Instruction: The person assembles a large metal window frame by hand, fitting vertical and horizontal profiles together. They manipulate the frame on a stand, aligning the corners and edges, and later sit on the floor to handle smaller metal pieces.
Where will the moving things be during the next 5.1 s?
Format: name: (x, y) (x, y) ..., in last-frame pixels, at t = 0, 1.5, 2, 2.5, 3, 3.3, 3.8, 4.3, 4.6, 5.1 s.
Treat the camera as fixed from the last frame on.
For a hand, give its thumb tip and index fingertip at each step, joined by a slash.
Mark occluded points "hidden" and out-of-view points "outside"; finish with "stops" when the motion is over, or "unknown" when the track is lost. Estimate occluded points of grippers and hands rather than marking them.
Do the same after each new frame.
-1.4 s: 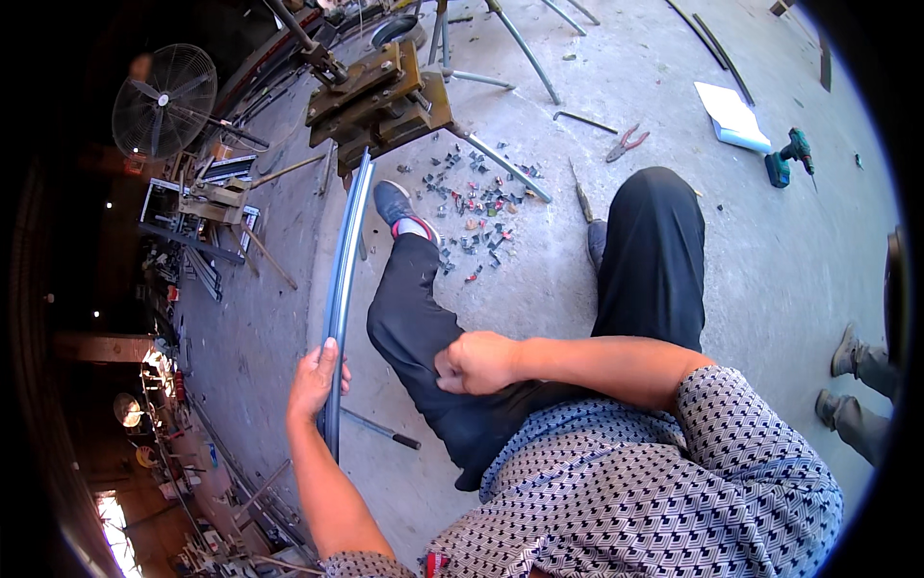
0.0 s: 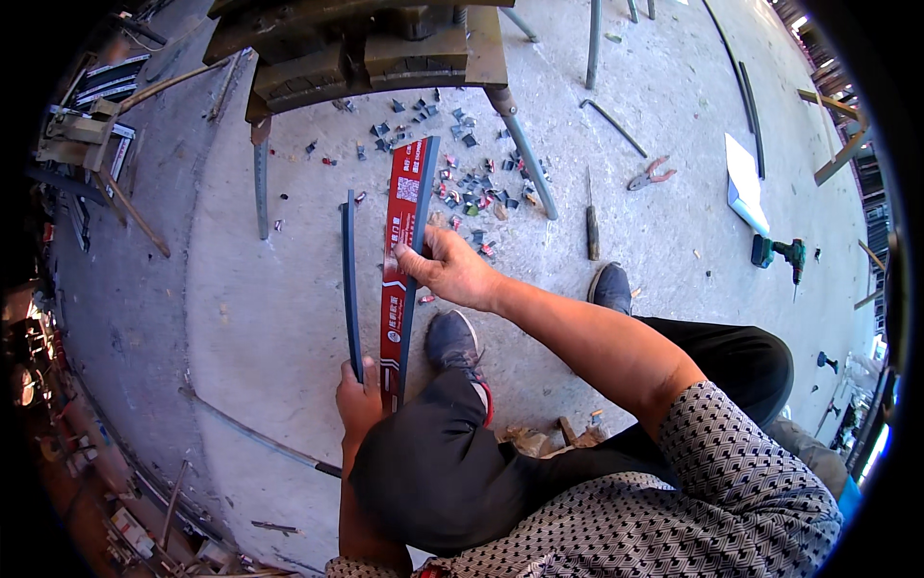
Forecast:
metal profile with red printed film: (394, 332) (374, 308) (371, 310) (391, 307) (388, 311) (392, 308) (390, 309) (407, 319) (411, 319) (417, 322)
left hand: (367, 357)/(363, 364) (369, 353)/(407, 357) (364, 356)/(406, 361) (403, 358)/(389, 357) (400, 360)/(384, 360) (402, 358)/(384, 358) (403, 362)/(382, 364) (422, 370)/(408, 374) (433, 370)/(423, 370) (442, 371)/(429, 370)
right hand: (396, 250)/(398, 263) (366, 230)/(392, 226) (365, 226)/(391, 223) (399, 182)/(399, 205) (395, 178)/(395, 196) (398, 174)/(396, 193) (398, 170)/(391, 190) (404, 154)/(396, 183) (377, 174)/(406, 187) (376, 171)/(403, 182)

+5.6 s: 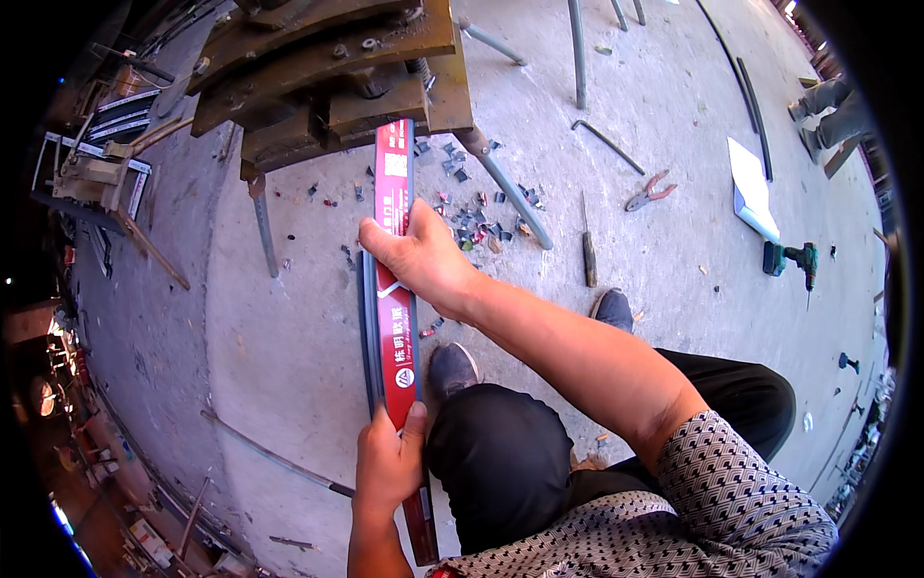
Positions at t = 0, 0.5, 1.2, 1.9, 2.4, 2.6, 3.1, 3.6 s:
metal profile with red printed film: (401, 358) (407, 356) (422, 351) (419, 339) (420, 334) (426, 332) (411, 338) (359, 323)
left hand: (419, 405)/(412, 406) (425, 404)/(416, 404) (442, 400)/(431, 399) (439, 381)/(427, 382) (439, 379)/(428, 378) (436, 367)/(429, 370) (405, 421)/(421, 426) (437, 506)/(447, 511)
right hand: (360, 221)/(383, 231) (364, 219)/(387, 229) (371, 216)/(392, 228) (372, 202)/(392, 215) (372, 200)/(392, 210) (427, 213)/(430, 231) (540, 460)/(545, 448) (547, 469)/(546, 462)

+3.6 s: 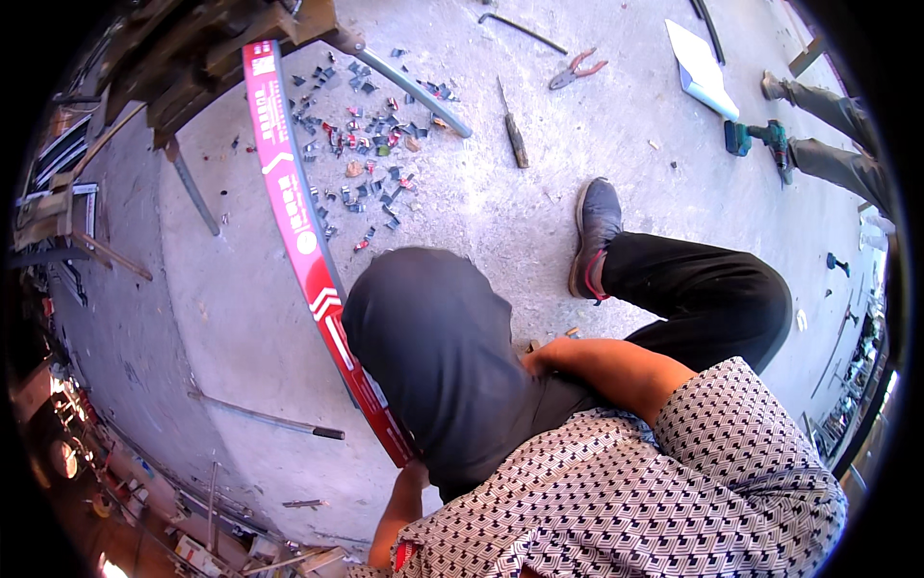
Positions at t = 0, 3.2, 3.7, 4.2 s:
metal profile with red printed film: (308, 260) (324, 235) (309, 221) (301, 214)
left hand: (419, 432)/(432, 437) (300, 182)/(339, 186) (263, 157)/(327, 155) (259, 145)/(320, 157)

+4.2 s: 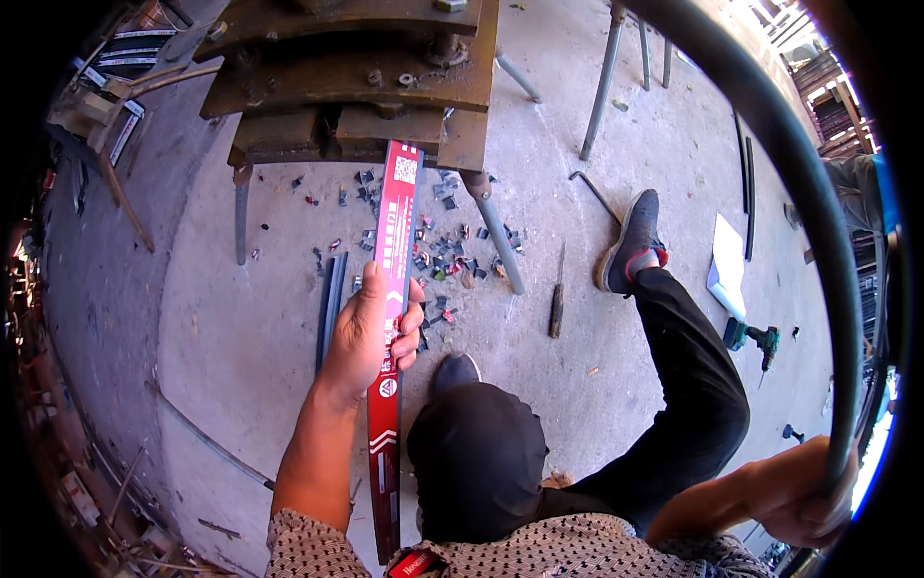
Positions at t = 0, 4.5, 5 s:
left hand: (367, 262)/(418, 298) (399, 140)/(437, 184) (394, 139)/(431, 184)

